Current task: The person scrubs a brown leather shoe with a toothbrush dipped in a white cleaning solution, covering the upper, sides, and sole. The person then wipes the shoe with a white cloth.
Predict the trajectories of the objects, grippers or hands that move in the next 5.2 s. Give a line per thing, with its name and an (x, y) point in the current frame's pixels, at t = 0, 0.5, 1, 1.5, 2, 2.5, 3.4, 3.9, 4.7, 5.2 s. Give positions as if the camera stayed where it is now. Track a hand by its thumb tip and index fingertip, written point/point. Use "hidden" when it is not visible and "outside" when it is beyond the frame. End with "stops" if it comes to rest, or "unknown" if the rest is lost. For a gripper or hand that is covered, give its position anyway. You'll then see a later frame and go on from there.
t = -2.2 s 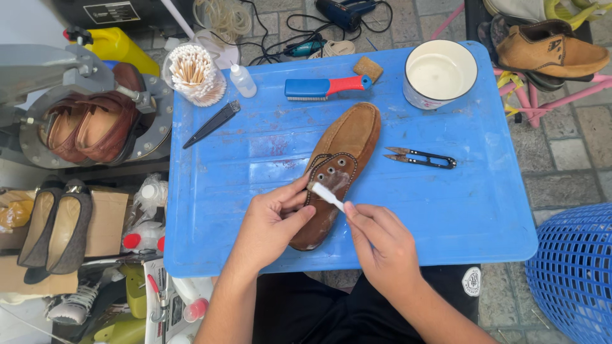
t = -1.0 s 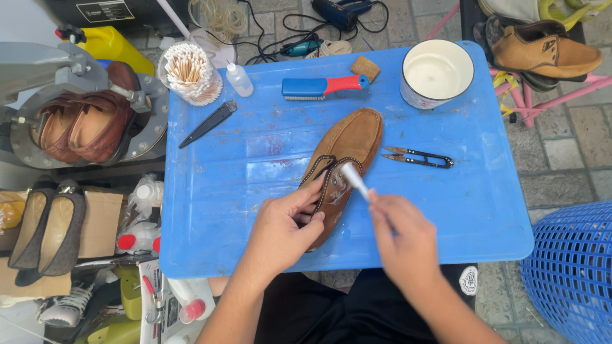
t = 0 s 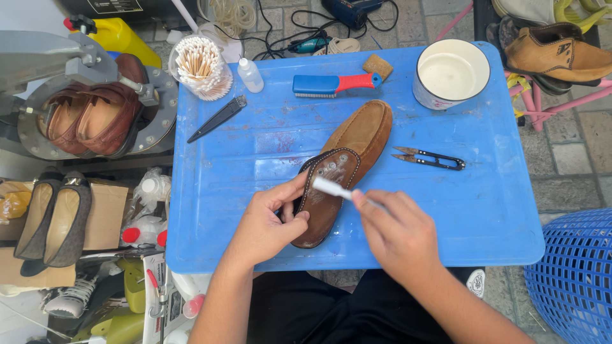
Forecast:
brown leather shoe: (341, 172) (332, 171) (317, 173) (321, 172) (322, 170) (320, 169) (304, 163) (305, 161) (312, 164) (313, 164)
white toothbrush: (348, 195) (446, 102) (485, 69) (339, 192) (342, 173) (323, 178) (481, 80) (350, 169) (369, 159) (404, 121)
left hand: (305, 219)/(311, 171) (292, 213)/(294, 167) (277, 208)/(278, 164) (281, 204)/(279, 164) (284, 207)/(282, 165) (280, 214)/(282, 167) (251, 179)/(256, 154) (255, 176)/(258, 150) (266, 185)/(270, 159) (265, 186)/(271, 159)
right hand: (362, 210)/(356, 193) (455, 113)/(454, 106) (491, 82)/(500, 72) (353, 206)/(349, 195) (351, 187)/(349, 173) (335, 195)/(329, 178) (492, 111)/(494, 94) (354, 187)/(351, 173) (377, 184)/(371, 167) (413, 137)/(412, 130)

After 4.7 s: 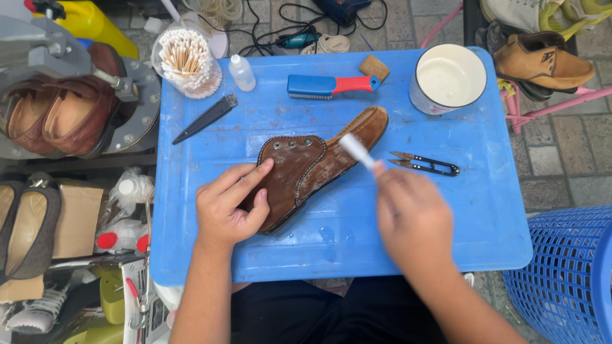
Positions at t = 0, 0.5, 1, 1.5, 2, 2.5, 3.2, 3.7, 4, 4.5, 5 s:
brown leather shoe: (311, 167) (311, 168) (324, 172) (311, 170) (310, 172) (309, 169) (301, 160) stops
white toothbrush: (371, 163) (406, 125) (480, 87) (457, 126) (396, 170) (402, 153) (377, 157) (329, 184) (343, 175) (342, 165) (340, 165)
left hand: (262, 189)/(267, 163) (261, 190)/(268, 163) (272, 193)/(281, 183) (256, 179)/(251, 160) (256, 180)/(252, 161) (254, 177)/(249, 155) (253, 172)/(246, 153) (252, 170)/(251, 153) (258, 172)/(253, 153) (261, 173)/(254, 153) (266, 176)/(259, 155)
right hand: (379, 189)/(373, 172) (415, 142)/(413, 135) (501, 99)/(488, 93) (463, 137)/(470, 131) (403, 182)/(405, 176) (408, 168)/(409, 161) (381, 171)/(383, 165) (338, 200)/(336, 191) (351, 189)/(350, 183) (351, 176)/(350, 174) (356, 187)/(348, 172)

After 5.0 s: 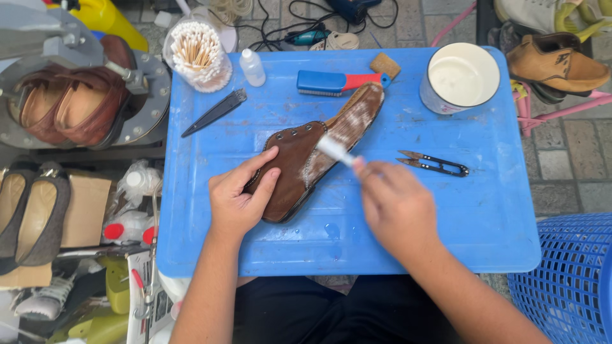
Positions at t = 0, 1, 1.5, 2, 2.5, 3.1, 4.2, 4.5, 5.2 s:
brown leather shoe: (314, 154) (316, 153) (311, 150) (312, 151) (309, 152) (304, 153) (303, 140) (302, 142) (303, 146)
white toothbrush: (351, 161) (327, 206) (328, 221) (342, 213) (360, 208) (394, 186) (354, 212) (336, 218) (357, 207)
left hand: (277, 170)/(271, 149) (283, 186)/(265, 151) (286, 185)/(308, 190) (286, 182)/(307, 197) (282, 184)/(306, 191) (277, 185)/(297, 201) (284, 174)/(285, 205) (281, 175)/(297, 200) (284, 176)/(300, 204)
right hand: (367, 182)/(359, 167) (342, 222)/(334, 207) (348, 237)/(335, 219) (362, 228)/(349, 213) (375, 219)/(367, 206) (408, 195)/(408, 191) (380, 219)/(361, 209) (368, 224)/(347, 213) (371, 214)/(371, 209)

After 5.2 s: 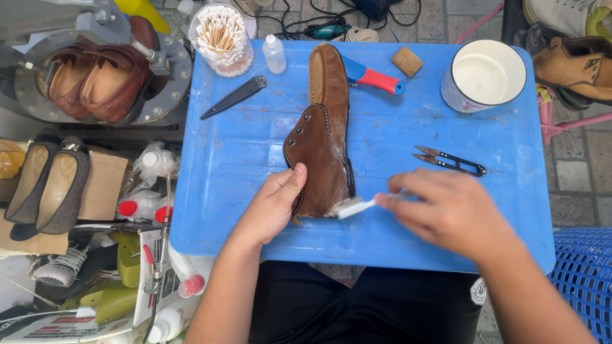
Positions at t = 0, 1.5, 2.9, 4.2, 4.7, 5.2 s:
brown leather shoe: (322, 136) (323, 139) (325, 143) (299, 168) (300, 179) (300, 179)
white toothbrush: (374, 202) (371, 204) (346, 208) hidden hidden (415, 225)
left hand: (301, 165)/(314, 194) (303, 167)/(329, 182) (299, 170)/(324, 184) (242, 240)/(233, 236) outside outside
right hand: (388, 209)/(388, 204) (384, 215)/(375, 204) (368, 211)/(355, 200) (386, 186)/(390, 185) (389, 182)/(393, 189) (420, 242)/(405, 244)

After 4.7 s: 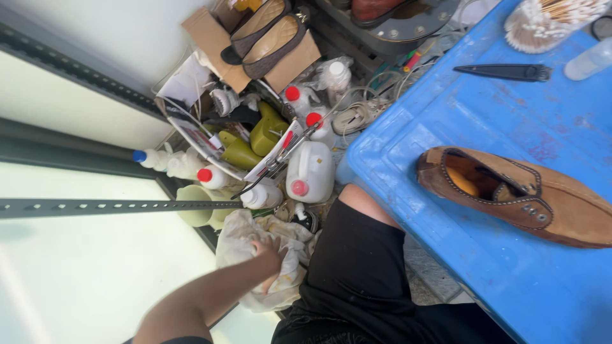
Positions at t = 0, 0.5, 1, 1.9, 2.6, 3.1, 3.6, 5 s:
brown leather shoe: (518, 196) (518, 196) (518, 196) (518, 196) (518, 196) (518, 196) (518, 196) (556, 215)
white cloth: (260, 260) (285, 278) outside outside outside outside outside outside
left hand: (267, 291)/(283, 249) (303, 292)/(293, 272) outside outside outside outside outside/(588, 342) outside
right hand: (581, 286)/(575, 295) outside outside outside outside outside outside outside

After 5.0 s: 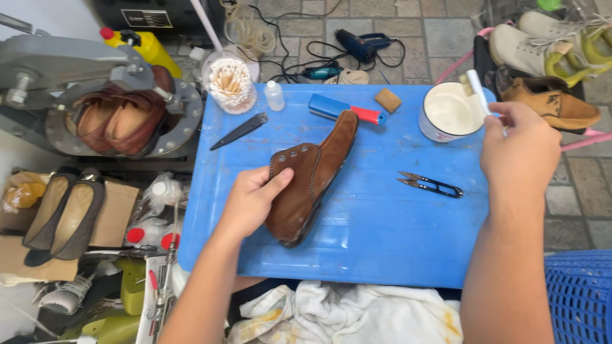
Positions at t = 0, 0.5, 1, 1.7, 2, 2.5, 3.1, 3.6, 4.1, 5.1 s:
brown leather shoe: (309, 179) (319, 173) (331, 171) (332, 170) (332, 170) (329, 174) (326, 175) (323, 173) (318, 172) (337, 178)
white toothbrush: (484, 107) (435, 136) (338, 186) (315, 225) (309, 233) (341, 202) (356, 196) (367, 175) (487, 104) (349, 187)
left hand: (290, 172)/(298, 180) (271, 188)/(292, 173) (221, 172)/(305, 175) (210, 175)/(305, 172) (208, 179)/(308, 173) (206, 186)/(308, 176) (207, 186)/(307, 175) (217, 188)/(309, 177) (212, 194)/(297, 177) (227, 192)/(318, 178)
right hand: (489, 121)/(493, 109) (437, 151)/(444, 142) (345, 201)/(349, 200) (335, 227)/(327, 217) (335, 236)/(321, 223) (352, 214)/(351, 208) (361, 205)/(361, 200) (374, 194)/(370, 187) (494, 114)/(497, 104) (361, 199)/(354, 185)

